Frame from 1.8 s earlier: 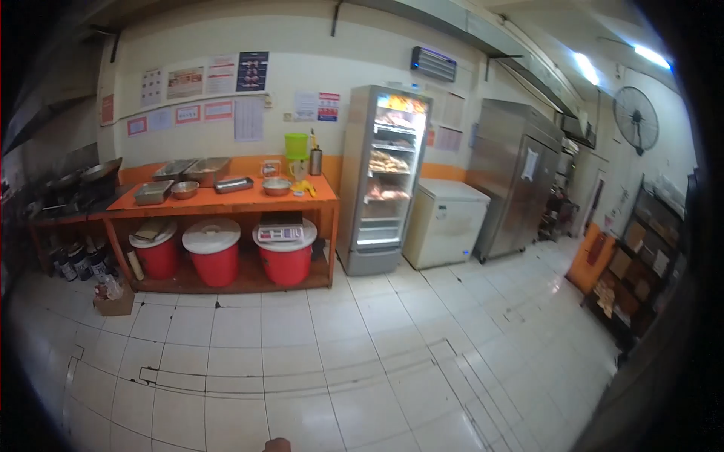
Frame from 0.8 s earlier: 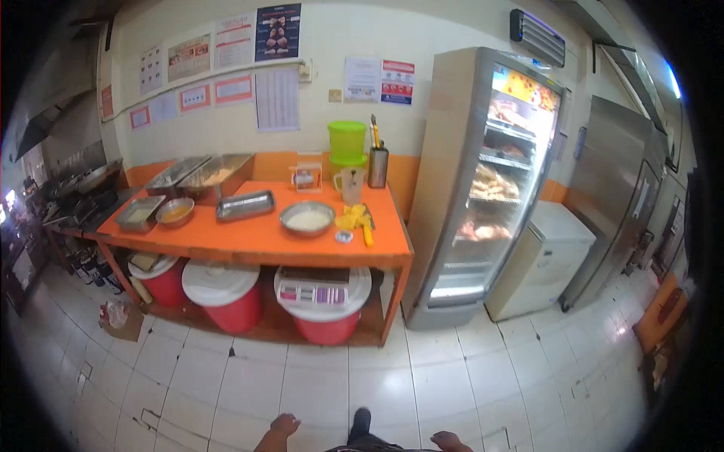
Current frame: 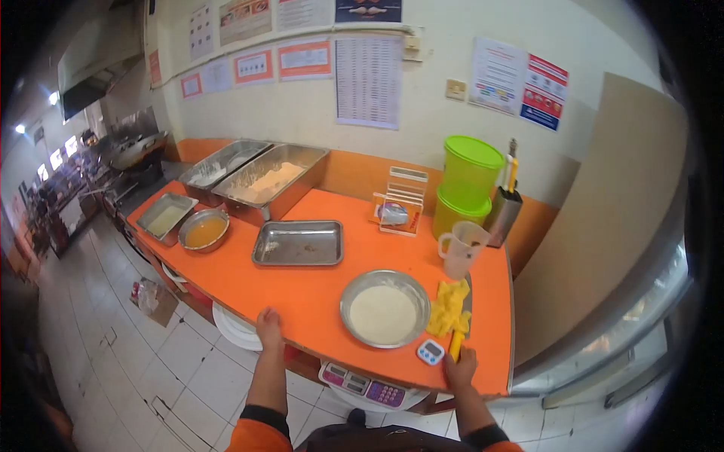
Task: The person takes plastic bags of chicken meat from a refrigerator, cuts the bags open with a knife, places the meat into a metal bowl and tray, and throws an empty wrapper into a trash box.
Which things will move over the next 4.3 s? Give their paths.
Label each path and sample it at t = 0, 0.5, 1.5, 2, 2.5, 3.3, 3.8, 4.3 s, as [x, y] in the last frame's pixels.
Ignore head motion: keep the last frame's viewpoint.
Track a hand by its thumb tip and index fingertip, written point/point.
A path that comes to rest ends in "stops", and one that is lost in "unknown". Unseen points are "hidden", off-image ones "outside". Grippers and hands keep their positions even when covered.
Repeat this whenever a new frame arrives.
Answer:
shallow rectangular steel tray: [297, 243] [302, 242] [495, 338] [496, 332] stops
clear plastic bag for yellow marinated chicken: hidden hidden hidden [626, 285] [626, 285] [628, 287] [622, 287] [642, 312]
yellow marinated chicken meat: hidden hidden hidden hidden hidden [632, 288] [625, 289] [644, 311]
left hand: [275, 311]/[269, 306] [290, 252]/[292, 254] [477, 327]/[478, 324] [477, 325]/[477, 303] [504, 329]/[502, 318] [513, 352]/[508, 345] [524, 349]/[519, 344] [515, 343]/[510, 338]
right hand: [447, 357]/[458, 351] [453, 373]/[464, 359] [617, 331]/[611, 326] unknown

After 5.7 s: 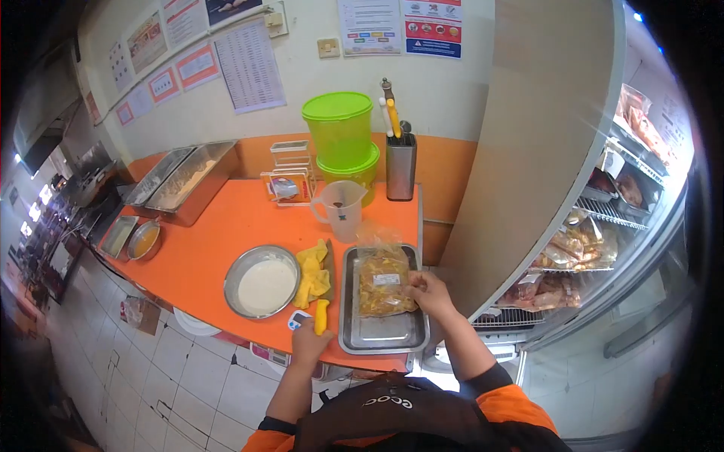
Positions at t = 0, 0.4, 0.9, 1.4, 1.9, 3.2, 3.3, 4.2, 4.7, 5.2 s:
large yellow-handled knife: [326, 294] [330, 318] [435, 280] [456, 328] [453, 324] [468, 283] [437, 265] [405, 248] stops
clear plastic bag for yellow marinated chicken: [382, 277] [387, 276] [387, 276] [388, 270] [400, 271] [380, 282] [386, 280] [375, 273] [373, 280] [393, 288]
yellow marinated chicken meat: [382, 287] [387, 285] [387, 285] [388, 281] [399, 291] [388, 296] [394, 295] [377, 309] [376, 303] [394, 309]
left hand: [327, 333]/[315, 323] [326, 360]/[332, 348] [371, 289]/[370, 289] [371, 224]/[371, 224] [377, 237]/[381, 237] [352, 256]/[353, 260] [356, 256]/[357, 259] [338, 233]/[348, 233] [333, 217]/[339, 221] [373, 223]/[380, 230]
right hand: [409, 289]/[411, 281] [394, 350]/[392, 349] [427, 332]/[430, 331] [475, 367]/[486, 365] [483, 371]/[497, 366] [487, 319]/[498, 313] [457, 298]/[467, 293] [366, 284]/[369, 285] [373, 310]/[384, 309] [436, 305]/[430, 306]

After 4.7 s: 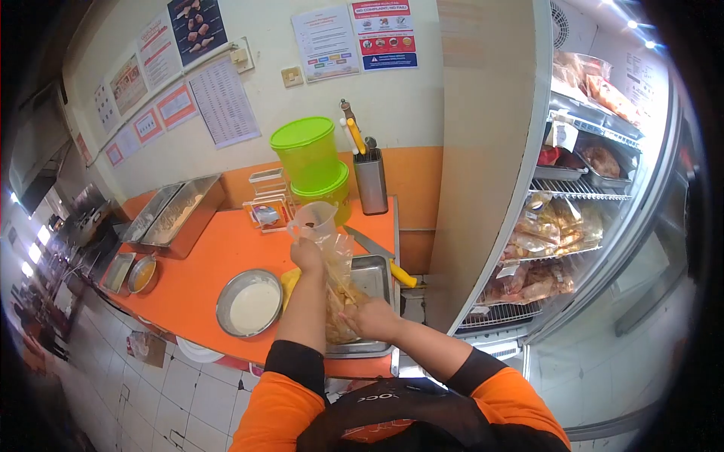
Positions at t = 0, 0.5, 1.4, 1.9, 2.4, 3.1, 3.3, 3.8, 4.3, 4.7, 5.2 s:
clear plastic bag for yellow marinated chicken: [338, 289] [351, 295] [253, 266] [240, 264] [238, 269] [223, 279] [229, 281] [221, 264] [142, 346] [136, 378] [141, 365]
yellow marinated chicken meat: [343, 311] [353, 314] [266, 295] [260, 302] [267, 270] [255, 271] [256, 287] [249, 308] stops
left hand: [302, 236]/[308, 240] [329, 237]/[337, 242] [212, 217]/[220, 228] [192, 200]/[198, 216] [178, 254]/[187, 263] [202, 316]/[202, 315] [205, 308]/[206, 308] [172, 275]/[170, 271] [118, 365]/[116, 364] [129, 382]/[129, 380] [130, 381]/[126, 376]
right hand: [342, 318]/[355, 317] [401, 307]/[398, 310] [283, 271]/[282, 272] [272, 286]/[262, 290] [272, 245]/[275, 253] [219, 241]/[232, 240] [226, 237]/[240, 237] [266, 273]/[277, 271] [188, 367]/[190, 363] [152, 379]/[158, 376] [147, 371]/[148, 370]

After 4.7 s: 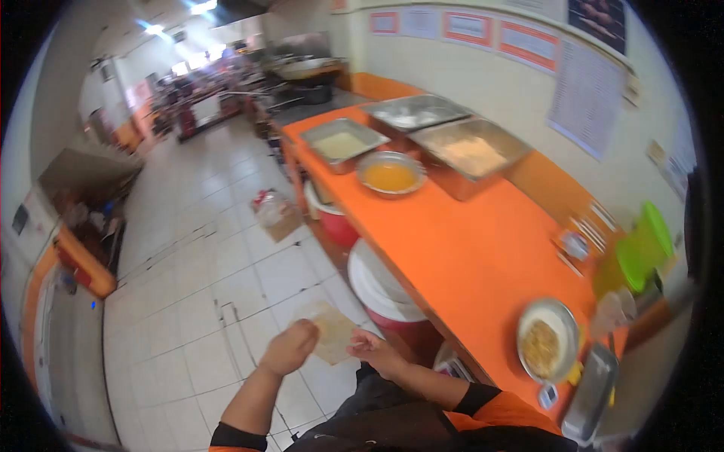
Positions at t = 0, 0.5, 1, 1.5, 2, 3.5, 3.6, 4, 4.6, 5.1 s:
clear plastic bag for yellow marinated chicken: [330, 332] [291, 262] [269, 212] [256, 179] [257, 180] hidden hidden hidden hidden hidden
yellow marinated chicken meat: [541, 347] [541, 347] [541, 347] [541, 347] [541, 347] [541, 347] [541, 347] [541, 347] [546, 350] [526, 312]
round metal bowl of white batter: [547, 340] [547, 340] [547, 340] [547, 340] [547, 340] [547, 340] [547, 340] [547, 340] [551, 343] [530, 303]
left hand: [315, 338]/[314, 330] [271, 285]/[270, 273] unknown
right hand: [351, 343]/[355, 334] [294, 272]/[294, 271] unknown

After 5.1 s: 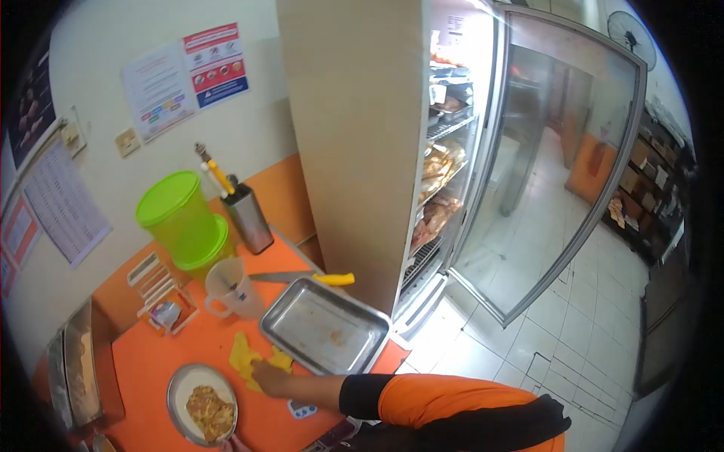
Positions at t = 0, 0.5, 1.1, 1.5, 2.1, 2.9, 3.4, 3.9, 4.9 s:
large yellow-handled knife: [303, 277] [303, 277] [303, 277] [303, 277] [303, 277] [310, 274] [391, 294] [382, 309] [361, 301]
clear plastic bag of brownish chicken: hidden [428, 180] [441, 168] [447, 203] [344, 311] [312, 317] [304, 309] [325, 314] [290, 332]
left hand: [221, 442]/[223, 439] [305, 397]/[300, 400] [382, 375]/[373, 377] [383, 386]/[373, 385] [351, 337]/[324, 319] [298, 292]/[289, 290] [273, 278]/[272, 276] [298, 293]/[295, 289] [260, 323]/[260, 320]
right hand: [256, 382]/[254, 369] [434, 181]/[440, 163] [452, 169]/[451, 156] [458, 169]/[457, 154] [336, 285]/[326, 277] [339, 281]/[336, 273] [426, 307]/[421, 295] [427, 321]/[420, 305] [407, 309]/[400, 292]

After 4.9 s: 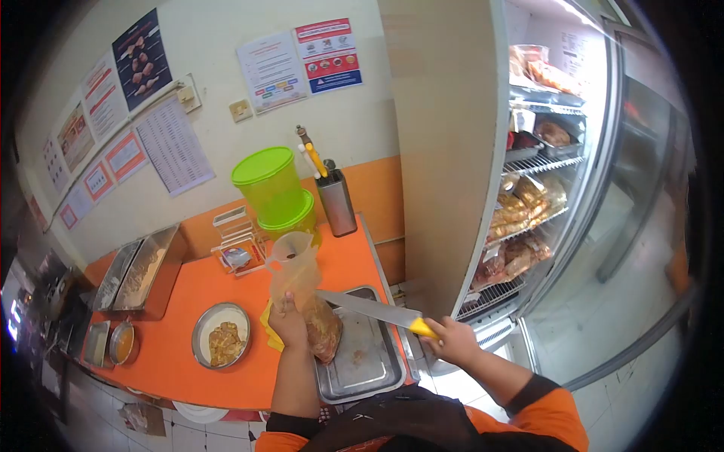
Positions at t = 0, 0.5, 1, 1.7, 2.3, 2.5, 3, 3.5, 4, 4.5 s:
large yellow-handled knife: [382, 313] [372, 279] [362, 280] stops
clear plastic bag of brownish chicken: [310, 311] [322, 318] [309, 316] [326, 319] [334, 318] [337, 327] [345, 336] [338, 297] stops
left hand: [287, 292]/[290, 291] [305, 295]/[308, 290] [290, 295]/[296, 294] [292, 286]/[295, 280] [302, 287]/[308, 287] [311, 312]/[287, 291] [341, 356]/[324, 329] [332, 309]/[322, 288] [333, 308]/[313, 280] [329, 314]/[305, 284]
right hand: [423, 341]/[428, 322] [397, 297]/[399, 287] [312, 327]/[312, 323] [340, 343]/[355, 343] [346, 304]/[351, 304] [344, 307]/[346, 305] [363, 343]/[350, 322] [351, 306]/[346, 281] [423, 277]/[430, 261] [523, 191]/[543, 177]

